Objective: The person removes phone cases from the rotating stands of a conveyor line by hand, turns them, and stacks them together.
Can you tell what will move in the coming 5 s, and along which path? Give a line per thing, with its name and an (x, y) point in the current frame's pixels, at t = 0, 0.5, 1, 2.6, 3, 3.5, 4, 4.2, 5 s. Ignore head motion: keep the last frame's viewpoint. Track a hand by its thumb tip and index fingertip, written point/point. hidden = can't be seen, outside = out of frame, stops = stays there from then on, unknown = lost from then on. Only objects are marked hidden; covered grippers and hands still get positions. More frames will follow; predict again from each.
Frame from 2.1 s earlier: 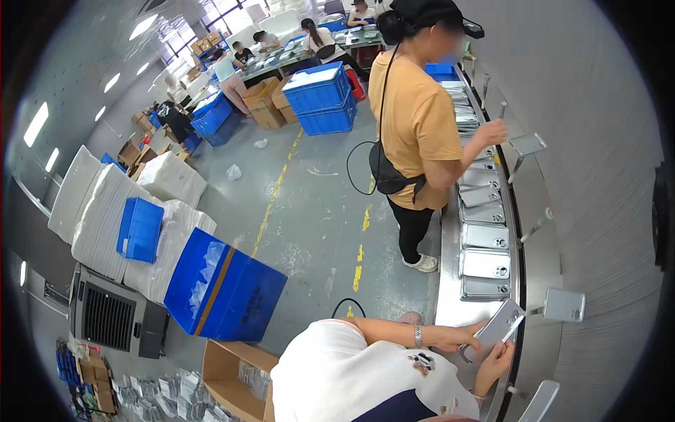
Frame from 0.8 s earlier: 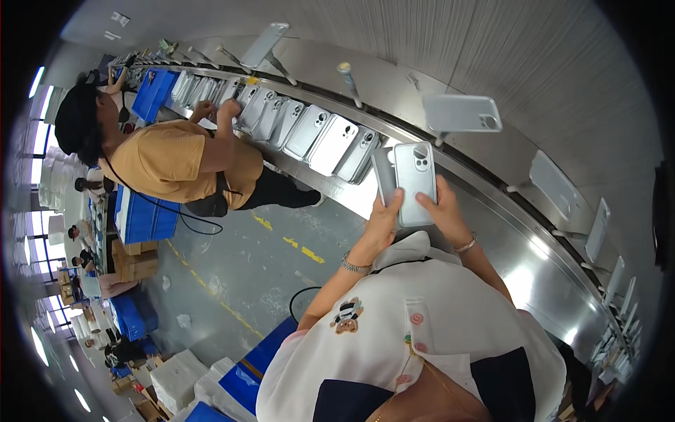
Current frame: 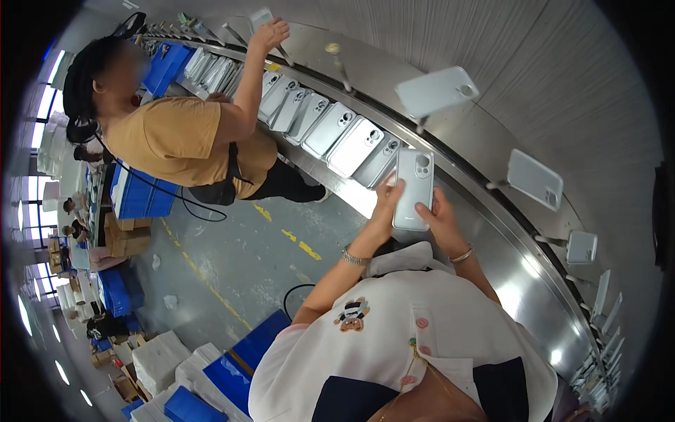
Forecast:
stack of silver phone cases: (401, 190) (359, 151) (365, 157) (436, 214) (414, 193) (421, 196) (405, 191) (414, 195) (392, 187)
silver phone case: (413, 190) (423, 82) (513, 152) hidden hidden hidden hidden hidden hidden
silver phone case: hidden hidden hidden (454, 209) (494, 167) (547, 204) (547, 204) (547, 204) hidden
silver phone case: hidden hidden hidden hidden hidden (439, 197) (475, 158) (496, 132) (578, 247)
left hand: (399, 182)/(396, 178) (350, 165)/(333, 164) (366, 185)/(365, 171) (424, 244)/(427, 213) (391, 187)/(428, 196) (410, 199)/(434, 200) (382, 186)/(417, 192) (398, 192)/(425, 198) (371, 186)/(406, 189)
right hand: (419, 202)/(418, 194) (422, 96)/(428, 90) (431, 182)/(437, 167) (459, 218)/(458, 201) (489, 176)/(491, 165) (471, 196)/(469, 188) (474, 164)/(474, 156) (492, 139)/(494, 132) (458, 144)/(458, 137)

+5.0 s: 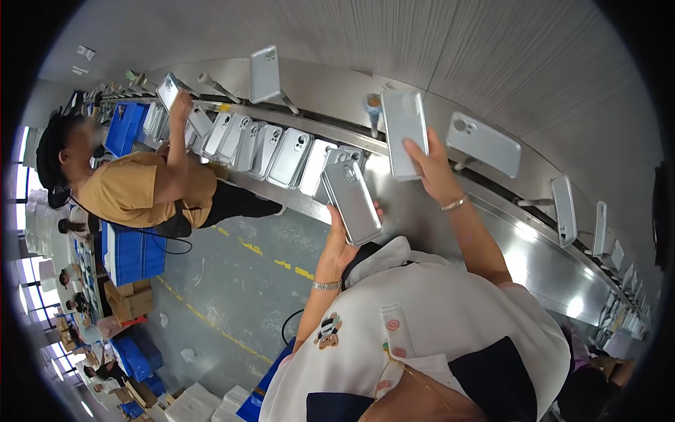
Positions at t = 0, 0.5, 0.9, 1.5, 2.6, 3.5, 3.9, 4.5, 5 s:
stack of silver phone cases: (352, 202) (396, 230) (361, 215) (363, 219) (360, 195) hidden hidden hidden hidden
stack of silver phone cases: hidden hidden hidden hidden hidden (339, 187) (342, 178) (386, 193) (354, 221)
silver phone case: (405, 134) (528, 215) (528, 215) (528, 215) hidden hidden hidden hidden hidden
silver phone case: hidden hidden (395, 211) (450, 128) (585, 227) hidden hidden hidden hidden
silver phone case: hidden hidden hidden hidden hidden (416, 106) (494, 145) hidden hidden
silver phone case: hidden hidden hidden hidden hidden hidden (369, 175) (440, 114) hidden
left hand: (330, 206)/(367, 200) (405, 244)/(399, 215) (360, 219)/(378, 211) (341, 215)/(375, 210) (342, 192)/(369, 190) (338, 216)/(332, 206) (334, 202)/(330, 208) (379, 212)/(375, 204) (362, 244)/(362, 203)
right hand: (408, 141)/(408, 134) (448, 204)/(446, 188) (404, 208)/(403, 191) (451, 133)/(452, 129) (396, 175)/(396, 171) (401, 137)/(407, 131) (373, 187)/(375, 172) (447, 143)/(438, 134) (387, 209)/(388, 189)

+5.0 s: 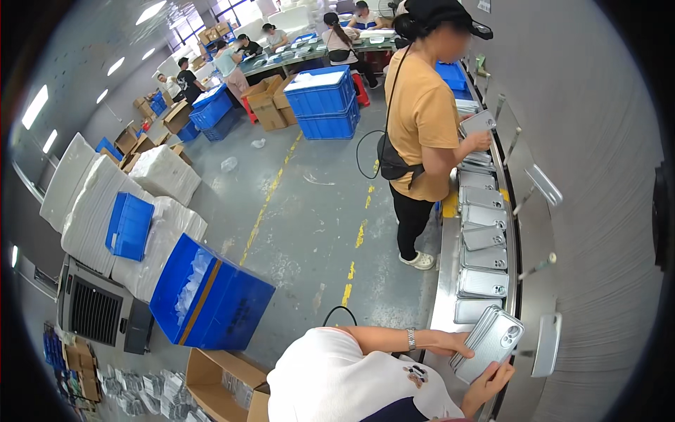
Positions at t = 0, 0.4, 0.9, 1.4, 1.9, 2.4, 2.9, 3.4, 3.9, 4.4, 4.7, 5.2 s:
stack of silver phone cases: (481, 343) (479, 336) (468, 344) (480, 347) (473, 326) (489, 335) (479, 330) (485, 361) (483, 321) (488, 334) (488, 330) (484, 329)
silver phone case: (491, 348) (513, 345) (557, 379) outside outside hidden hidden hidden hidden hidden hidden hidden
silver phone case: hidden hidden hidden (513, 366) (563, 357) outside hidden hidden hidden hidden hidden hidden
silver phone case: hidden hidden hidden hidden hidden (500, 345) (558, 346) hidden hidden hidden hidden hidden
silver phone case: hidden hidden hidden hidden hidden hidden hidden (496, 370) (532, 370) (542, 409) outside outside
silver phone case: hidden hidden hidden hidden hidden hidden hidden hidden hidden hidden (515, 351) (560, 360)
left hand: (473, 357)/(488, 342) (455, 342)/(466, 340) (466, 343)/(465, 337) (476, 354)/(482, 345) (468, 325)/(471, 320) (483, 344)/(491, 335) (456, 337)/(465, 330) (479, 372)/(489, 354) (475, 318)/(482, 324) (483, 332)/(484, 331) (484, 336)/(487, 334) (482, 317)/(481, 328)
right hand: (497, 363)/(505, 357) (497, 357)/(504, 350) (544, 380)/(547, 379) (506, 372)/(508, 366) (552, 357)/(554, 359) (510, 357)/(515, 353) (554, 353)/(557, 352) (499, 379)/(500, 372) (521, 373)/(524, 371) (523, 394)/(521, 389) (506, 358)/(508, 352) (553, 363)/(552, 364)

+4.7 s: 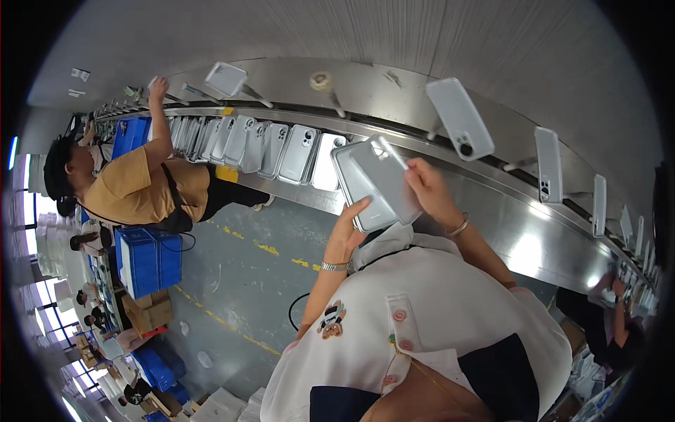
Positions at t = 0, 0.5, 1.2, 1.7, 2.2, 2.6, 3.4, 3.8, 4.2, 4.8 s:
stack of silver phone cases: (364, 188) (362, 191) (317, 194) (306, 185) (278, 189) (291, 176) (271, 182) (266, 166) (262, 181) (254, 152)
silver phone case: (388, 179) (435, 95) (550, 161) hidden hidden hidden hidden hidden hidden hidden
silver phone case: hidden hidden (332, 85) (449, 126) (449, 126) hidden hidden hidden hidden hidden
silver phone case: hidden hidden hidden (310, 181) (298, 78) (405, 106) hidden hidden hidden hidden
silver phone case: hidden hidden hidden hidden hidden hidden (321, 80) (419, 107) (419, 107) hidden
silver phone case: hidden hidden hidden hidden hidden hidden hidden (274, 151) (264, 77) (391, 103)
left hand: (366, 200)/(370, 186) (343, 197)/(362, 191) (284, 200)/(334, 186) (309, 189)/(318, 180) (256, 197)/(294, 184) (286, 187)/(308, 173) (256, 187)/(286, 177) (274, 171)/(286, 167) (253, 180)/(278, 174) (263, 162)/(241, 167)
right hand: (405, 174)/(399, 167) (438, 100)/(441, 97) (349, 94)/(353, 83) (325, 184)/(329, 170) (307, 81)/(315, 72) (319, 165)/(330, 149) (331, 91)/(335, 90) (297, 165)/(299, 154) (283, 82)/(293, 76) (287, 160)/(288, 154)

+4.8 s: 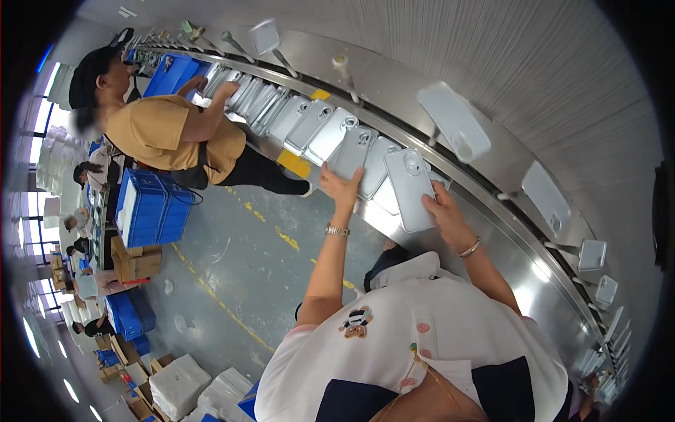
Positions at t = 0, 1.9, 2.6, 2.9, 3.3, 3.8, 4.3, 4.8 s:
stack of silver phone cases: hidden (429, 224) (430, 257) (452, 246) (442, 222) (462, 235) (438, 234) (427, 209)
silver phone case: hidden hidden (433, 251) (476, 247) (533, 215) (585, 238) (585, 238) hidden
silver phone case: hidden hidden hidden hidden hidden hidden (533, 171) (577, 236)
left hand: (360, 170)/(329, 164) (412, 261)/(419, 246) (439, 282)/(442, 234) (439, 285)/(452, 249) (435, 228)/(444, 223) (454, 244)/(459, 236) (421, 221)/(454, 231) (440, 230)/(440, 212)
right hand: (423, 195)/(419, 186) (491, 148)/(490, 134) (464, 245)/(464, 231) (486, 245)/(487, 235) (528, 221)/(532, 209) (525, 240)/(521, 230) (515, 171)/(519, 158) (443, 230)/(455, 210)

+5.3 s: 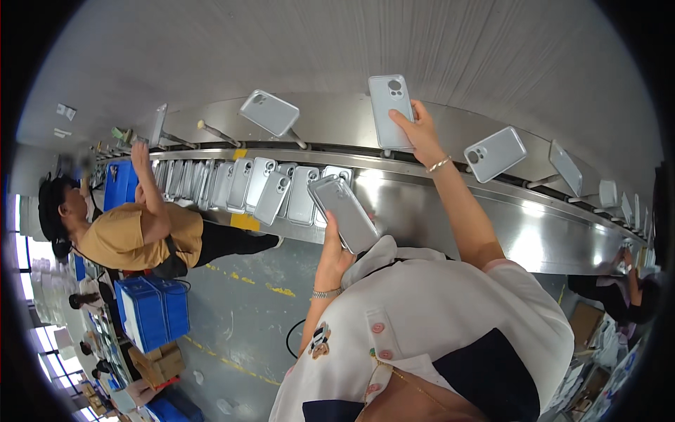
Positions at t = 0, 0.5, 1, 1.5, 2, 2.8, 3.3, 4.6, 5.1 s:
stack of silver phone cases: (343, 213) (349, 202) (335, 232) (385, 223) (372, 210) (378, 214) (344, 198) (392, 217) (404, 214)
silver phone case: (391, 112) (504, 153) hidden hidden hidden hidden hidden hidden hidden
silver phone case: hidden (367, 208) (359, 116) (504, 139) hidden hidden hidden hidden hidden
silver phone case: hidden hidden hidden hidden (399, 201) (509, 160) hidden hidden hidden
silver phone case: hidden hidden hidden hidden hidden (388, 211) (385, 121) hidden hidden
silver phone case: hidden hidden hidden hidden hidden hidden hidden (466, 122) (543, 197)
left hand: (324, 212)/(356, 207) (358, 209)/(359, 204) (318, 235)/(346, 223) (389, 226)/(403, 219) (395, 220)/(386, 206) (367, 213)/(371, 209) (342, 217)/(329, 223) (394, 235)/(394, 219) (417, 247)/(411, 222)
right hand: (393, 116)/(398, 108) (376, 209)/(377, 193) (365, 121)/(376, 105) (491, 151)/(485, 148) (409, 202)/(407, 185) (398, 212)/(396, 203) (390, 126)/(391, 118) (455, 152)/(450, 142) (432, 207)/(428, 197)

